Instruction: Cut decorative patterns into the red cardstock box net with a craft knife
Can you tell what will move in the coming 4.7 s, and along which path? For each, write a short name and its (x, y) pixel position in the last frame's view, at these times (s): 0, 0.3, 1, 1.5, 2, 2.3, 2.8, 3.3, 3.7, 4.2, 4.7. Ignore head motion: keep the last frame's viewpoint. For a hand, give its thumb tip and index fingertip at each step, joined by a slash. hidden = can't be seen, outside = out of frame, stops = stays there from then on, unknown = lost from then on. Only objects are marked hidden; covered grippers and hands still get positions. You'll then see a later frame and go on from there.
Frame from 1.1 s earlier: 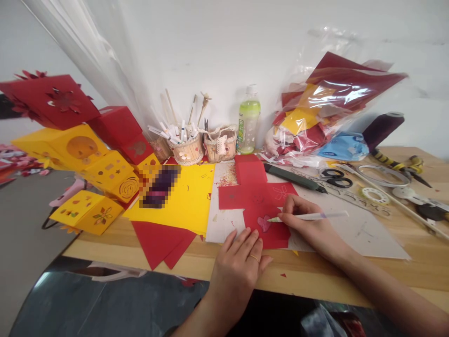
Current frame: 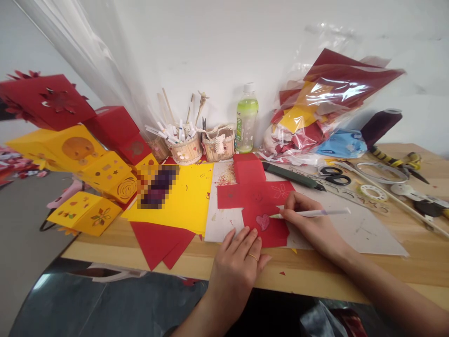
white marker with green tip: (310, 213) (309, 213) (306, 215) (307, 217) (306, 218) (309, 218) (304, 223) (303, 220) (303, 219) (301, 219) (308, 217)
right hand: (281, 209)/(293, 217) (279, 208)/(292, 216) (276, 210)/(289, 218) (277, 213)/(291, 219) (276, 218)/(291, 223) (276, 216)/(291, 222) (272, 222)/(287, 227) (272, 218)/(286, 224) (272, 216)/(287, 223) (272, 215)/(286, 221) (277, 212)/(291, 219)

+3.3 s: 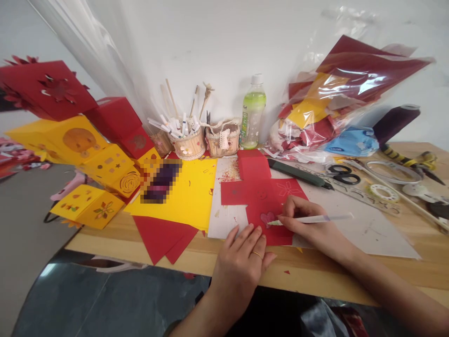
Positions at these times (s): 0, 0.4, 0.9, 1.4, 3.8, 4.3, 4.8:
white marker with green tip: (311, 219) (311, 218) (309, 218) (316, 216) outside outside (308, 300)
left hand: (274, 250)/(268, 237) (274, 250)/(268, 237) (274, 251)/(269, 237) (273, 250)/(269, 238) outside outside (271, 335)/(262, 319)

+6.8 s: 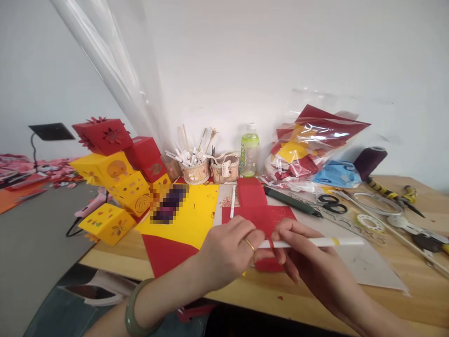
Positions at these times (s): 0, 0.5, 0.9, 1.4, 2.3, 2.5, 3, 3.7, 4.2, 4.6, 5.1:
white marker with red and yellow tips: (309, 242) (390, 238) (301, 232) (300, 242) (304, 241) (302, 241) (304, 241) (301, 241) (298, 243) stops
left hand: (274, 248)/(258, 241) (234, 266)/(228, 285) (267, 277)/(265, 261) (265, 276)/(263, 261) stops
right hand: (279, 225)/(279, 243) (343, 218)/(331, 230) (270, 229)/(281, 236) (270, 235)/(282, 243) (273, 233)/(284, 241) (272, 235)/(284, 243) (272, 232)/(284, 241) (270, 234)/(280, 241) (266, 236)/(277, 244) stops

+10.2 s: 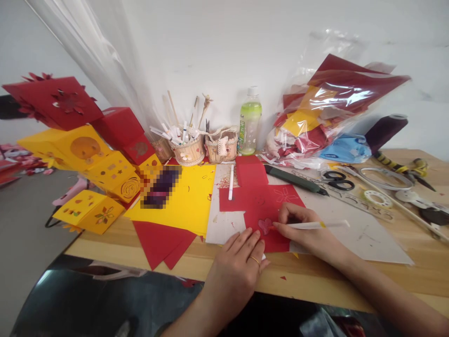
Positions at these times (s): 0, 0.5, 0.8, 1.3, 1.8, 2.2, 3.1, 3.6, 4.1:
white marker with red and yellow tips: (311, 225) (312, 224) (313, 223) (312, 223) (315, 221) (318, 223) (311, 222) (330, 212) outside
left hand: (267, 258)/(266, 243) (266, 257)/(266, 242) (266, 257)/(267, 242) (267, 257)/(266, 242) (267, 257)/(265, 242) (267, 258)/(267, 242) (266, 257)/(266, 243) (248, 265)/(258, 254) (249, 307)/(261, 280)
right hand: (272, 222)/(287, 229) (274, 221)/(289, 227) (274, 219)/(288, 226) (275, 220)/(290, 226) (276, 216)/(292, 224) (279, 216)/(293, 224) (277, 218)/(290, 224) (290, 201)/(306, 215) (373, 297)/(354, 314)

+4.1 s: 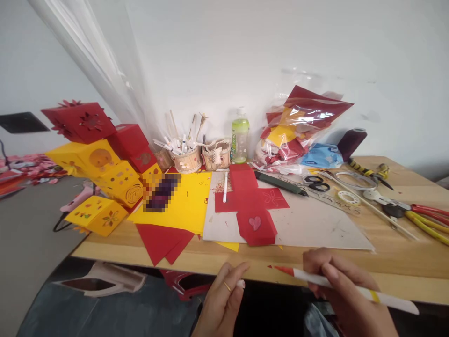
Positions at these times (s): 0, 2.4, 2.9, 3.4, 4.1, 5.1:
white marker with red and yellow tips: (344, 287) outside (312, 322) (299, 263) (288, 218) (290, 215)
left hand: (239, 286)/(249, 265) (256, 318)/(261, 310) outside/(257, 318) (228, 282)/(237, 283) (252, 250)/(253, 238) (252, 251)/(253, 238)

